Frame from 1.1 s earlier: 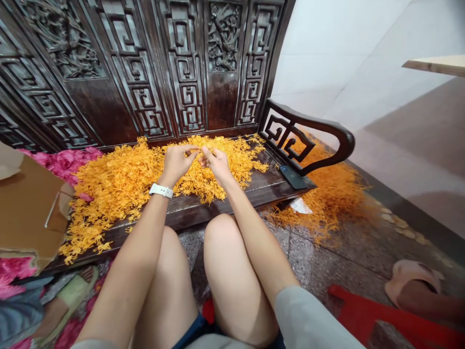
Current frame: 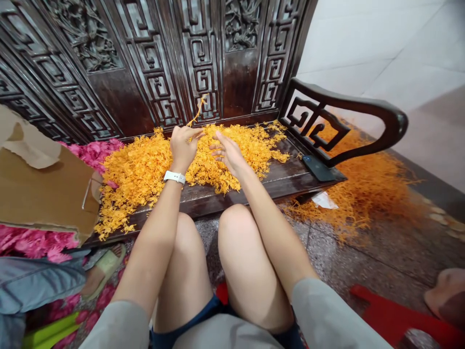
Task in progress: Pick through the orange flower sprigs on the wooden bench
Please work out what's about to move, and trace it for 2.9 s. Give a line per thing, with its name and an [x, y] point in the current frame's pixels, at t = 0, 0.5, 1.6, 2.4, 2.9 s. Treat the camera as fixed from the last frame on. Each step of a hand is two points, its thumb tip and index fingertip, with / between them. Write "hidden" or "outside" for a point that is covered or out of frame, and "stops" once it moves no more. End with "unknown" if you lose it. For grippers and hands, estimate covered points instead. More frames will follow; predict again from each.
sparse orange flower sprig: [195, 115] [166, 126] [173, 118] [153, 124] [187, 127]
left hand: [201, 133]/[204, 134] [173, 132]/[176, 132] [184, 134]/[188, 135] [166, 125]/[167, 128] [185, 125]/[188, 125]
right hand: [215, 130]/[211, 138] [204, 174]/[209, 181] [230, 127]/[226, 134] [247, 124]/[232, 140] [219, 142]/[221, 143]

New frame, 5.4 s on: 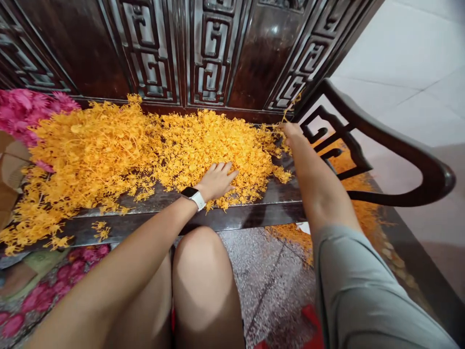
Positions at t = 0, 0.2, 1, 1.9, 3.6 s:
sparse orange flower sprig: hidden [290, 98] [350, 91] hidden hidden
left hand: [234, 185]/[236, 171] [231, 185]/[235, 171] [205, 179]/[201, 166] [135, 157]/[131, 142] unknown

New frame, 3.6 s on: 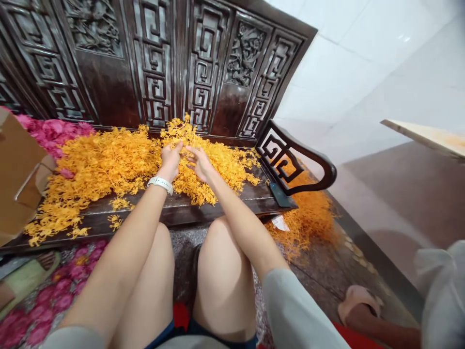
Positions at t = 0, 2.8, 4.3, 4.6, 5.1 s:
bushy orange flower sprig: [182, 134] [161, 144] hidden [163, 145] [160, 144]
right hand: [182, 149]/[189, 148] [246, 133]/[228, 140] [219, 135]/[210, 143] [219, 132]/[207, 147] [223, 129]/[210, 142]

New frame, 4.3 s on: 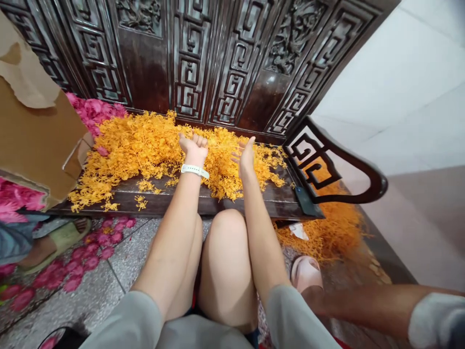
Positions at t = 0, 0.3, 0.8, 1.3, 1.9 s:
bushy orange flower sprig: hidden [193, 133] [190, 132] [195, 141] [203, 123]
right hand: [255, 128]/[241, 136] [256, 125]/[239, 140] [263, 121]/[244, 135] [301, 115]/[269, 122] [230, 135]/[226, 149]

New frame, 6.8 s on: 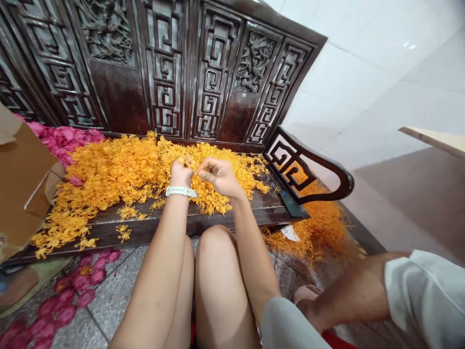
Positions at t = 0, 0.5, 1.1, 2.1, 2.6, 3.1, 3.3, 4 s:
bushy orange flower sprig: hidden hidden [205, 145] [203, 148] [202, 149] [236, 142] [236, 143] [232, 155]
right hand: [196, 171]/[201, 176] [225, 154]/[232, 147] [224, 158]/[227, 161] [239, 162]/[238, 167] [207, 164]/[209, 168] [227, 159]/[227, 160] [228, 161]/[228, 162] [226, 161]/[226, 167]

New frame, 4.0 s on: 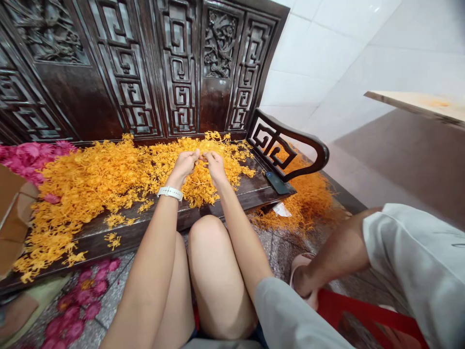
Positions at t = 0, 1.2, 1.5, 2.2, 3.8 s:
bushy orange flower sprig: [209, 145] [185, 141] [197, 161] [188, 154] [192, 152]
left hand: [203, 149]/[202, 160] [182, 148]/[186, 148] [185, 159]/[191, 163] [176, 146]/[179, 155] [193, 155]/[191, 166]
right hand: [204, 152]/[206, 158] [194, 138]/[194, 144] [207, 145]/[206, 148] [201, 140]/[197, 150] [196, 147]/[200, 150]

